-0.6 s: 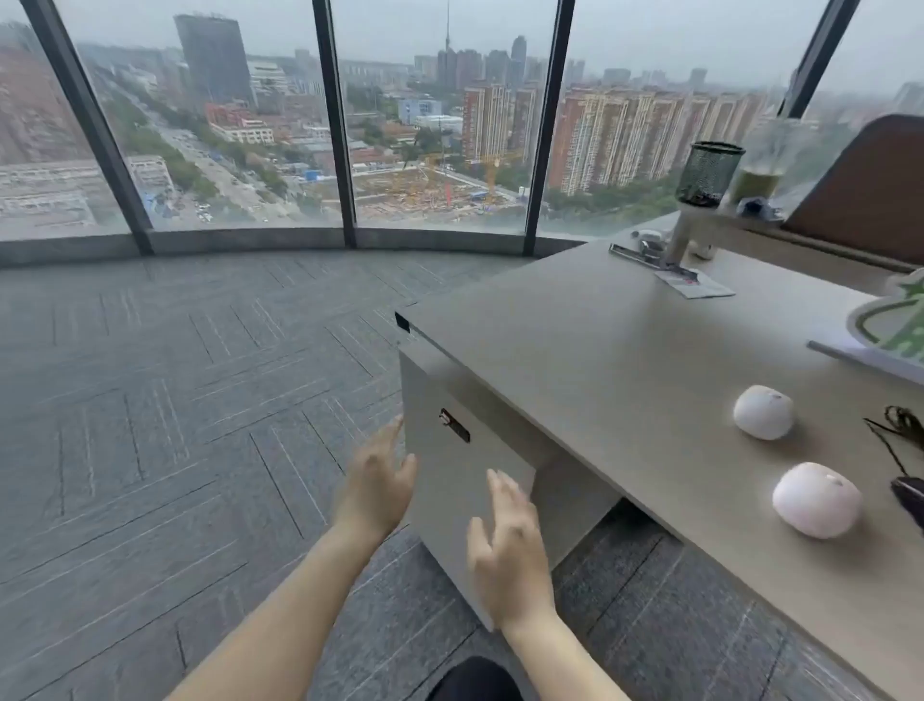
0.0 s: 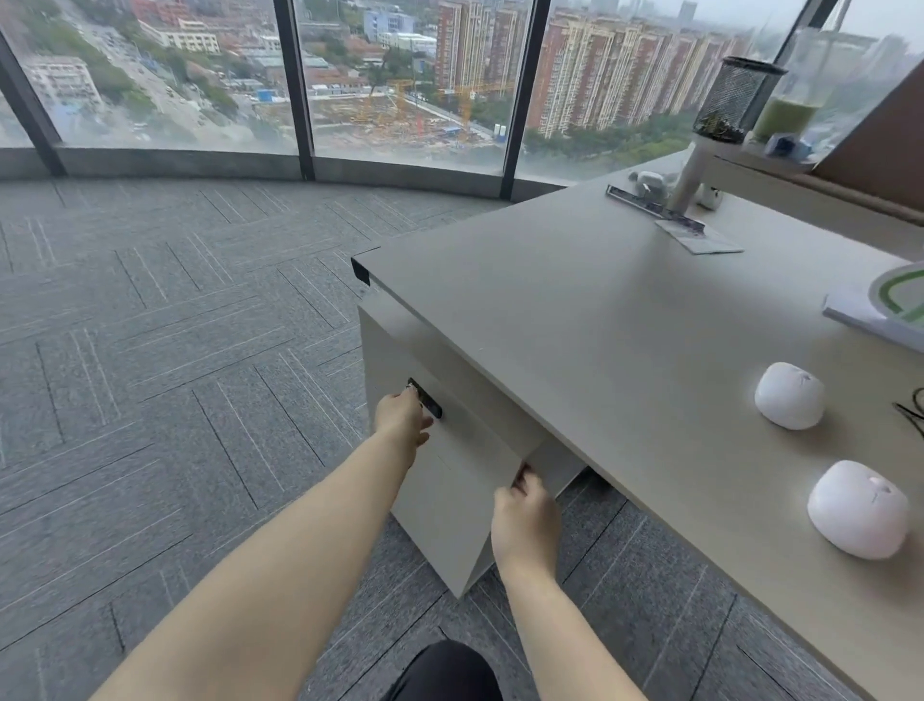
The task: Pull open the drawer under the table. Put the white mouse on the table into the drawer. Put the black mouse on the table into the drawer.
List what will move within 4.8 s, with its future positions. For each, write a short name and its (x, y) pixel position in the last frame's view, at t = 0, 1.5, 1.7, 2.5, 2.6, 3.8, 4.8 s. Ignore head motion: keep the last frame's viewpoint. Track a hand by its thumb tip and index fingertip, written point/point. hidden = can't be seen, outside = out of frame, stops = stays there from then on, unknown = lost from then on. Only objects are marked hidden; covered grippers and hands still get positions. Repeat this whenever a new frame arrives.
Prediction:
beige desk drawer: (440, 403) (328, 494) (351, 460) stops
white wireless mouse: (790, 395) (790, 395) (790, 395) (801, 395) (798, 394) (330, 444) (334, 450)
pinkish white wireless mouse: (858, 509) (858, 509) (858, 509) (874, 513) (874, 512) (407, 453) (414, 465)
left hand: (410, 392)/(418, 393) (120, 560)/(140, 569) (109, 499)/(121, 472) (826, 418)/(808, 366) (819, 419)/(812, 374) (345, 454)/(321, 448) outside
right hand: (504, 495)/(505, 473) outside (441, 623)/(401, 617) (852, 528)/(832, 497) (857, 534)/(836, 498) (402, 471)/(404, 432) outside

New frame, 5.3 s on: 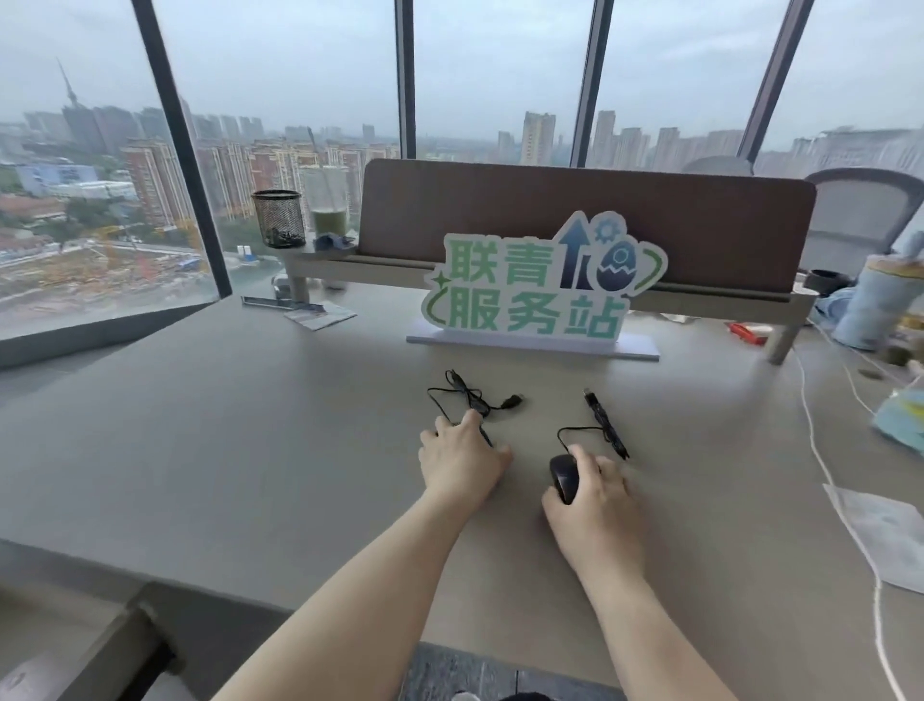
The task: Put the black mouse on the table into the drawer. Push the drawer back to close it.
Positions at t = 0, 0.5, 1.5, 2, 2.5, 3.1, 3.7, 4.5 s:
beige desk drawer: (69, 650) (69, 650) (69, 650) (69, 650) (69, 650) outside outside (48, 598)
black wired mouse: (471, 444) (297, 416) outside outside outside outside outside hidden
black wired mouse: (570, 480) (438, 445) outside outside outside outside outside hidden
left hand: (496, 447)/(480, 437) (316, 424)/(298, 395) outside outside outside outside outside (32, 624)/(46, 594)
right hand: (554, 496)/(573, 454) (453, 443)/(459, 396) outside outside outside outside outside (127, 631)/(173, 615)

